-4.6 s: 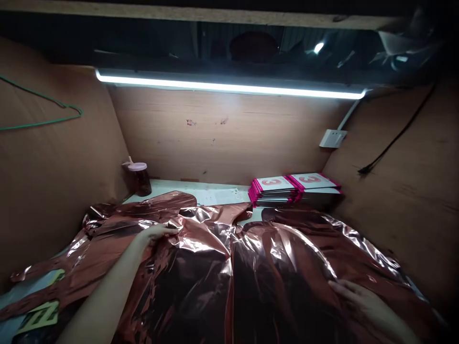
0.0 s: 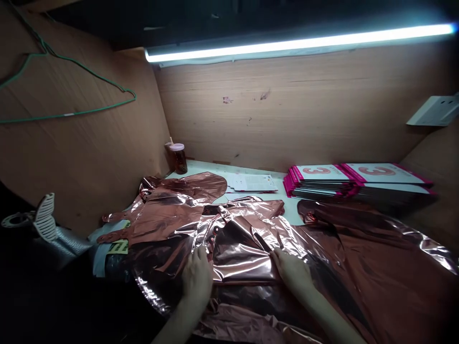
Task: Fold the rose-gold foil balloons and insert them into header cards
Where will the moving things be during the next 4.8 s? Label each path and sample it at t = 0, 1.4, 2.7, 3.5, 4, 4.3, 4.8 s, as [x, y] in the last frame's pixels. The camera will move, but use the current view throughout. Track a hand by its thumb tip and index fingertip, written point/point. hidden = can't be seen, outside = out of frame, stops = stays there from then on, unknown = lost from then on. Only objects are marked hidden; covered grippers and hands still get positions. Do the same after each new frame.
rose-gold foil balloon: [242, 250] [250, 269] [262, 261] [255, 262] [243, 273] [252, 278] [258, 278]
left hand: [211, 258]/[213, 251] [213, 299]/[233, 290] [264, 284]/[267, 263] [260, 280]/[257, 254] unknown
right hand: [275, 252]/[275, 259] [304, 292]/[288, 290] [294, 272]/[300, 283] [257, 228]/[259, 228] [269, 301]/[256, 295] [270, 302]/[253, 291] [269, 311]/[252, 290]

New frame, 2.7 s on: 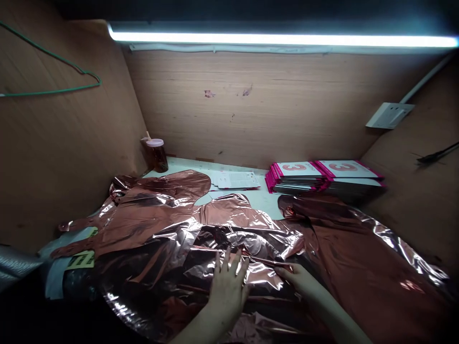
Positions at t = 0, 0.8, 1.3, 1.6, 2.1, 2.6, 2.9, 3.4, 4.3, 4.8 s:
rose-gold foil balloon: [245, 260] [239, 261] [227, 274] [236, 278] [241, 278] [241, 279] [236, 284] [236, 285] [233, 253] [239, 251]
left hand: [247, 283]/[250, 261] [243, 280]/[240, 253] unknown
right hand: [275, 267]/[280, 277] [240, 227]/[242, 227] [252, 299]/[240, 295] [253, 300]/[237, 292] [253, 309]/[236, 290] [283, 331]/[249, 296] [257, 316]/[230, 302] [255, 319]/[231, 294] [249, 266]/[247, 262] [245, 291]/[240, 260]

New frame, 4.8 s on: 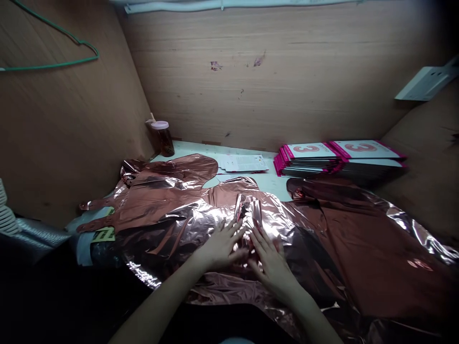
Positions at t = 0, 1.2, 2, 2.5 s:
rose-gold foil balloon: [247, 229] [241, 241] [248, 247] [242, 245]
left hand: [244, 259]/[249, 231] [228, 238]/[224, 228] [235, 239]/[228, 228] [230, 245]/[230, 236]
right hand: [253, 263]/[248, 237] [256, 240]/[255, 234] [271, 234]/[262, 233] [232, 249]/[243, 230]

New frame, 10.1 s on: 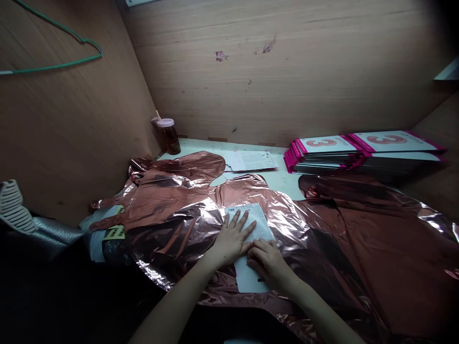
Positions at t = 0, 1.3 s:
right hand: [248, 258]/[251, 263] [309, 299]/[297, 277]

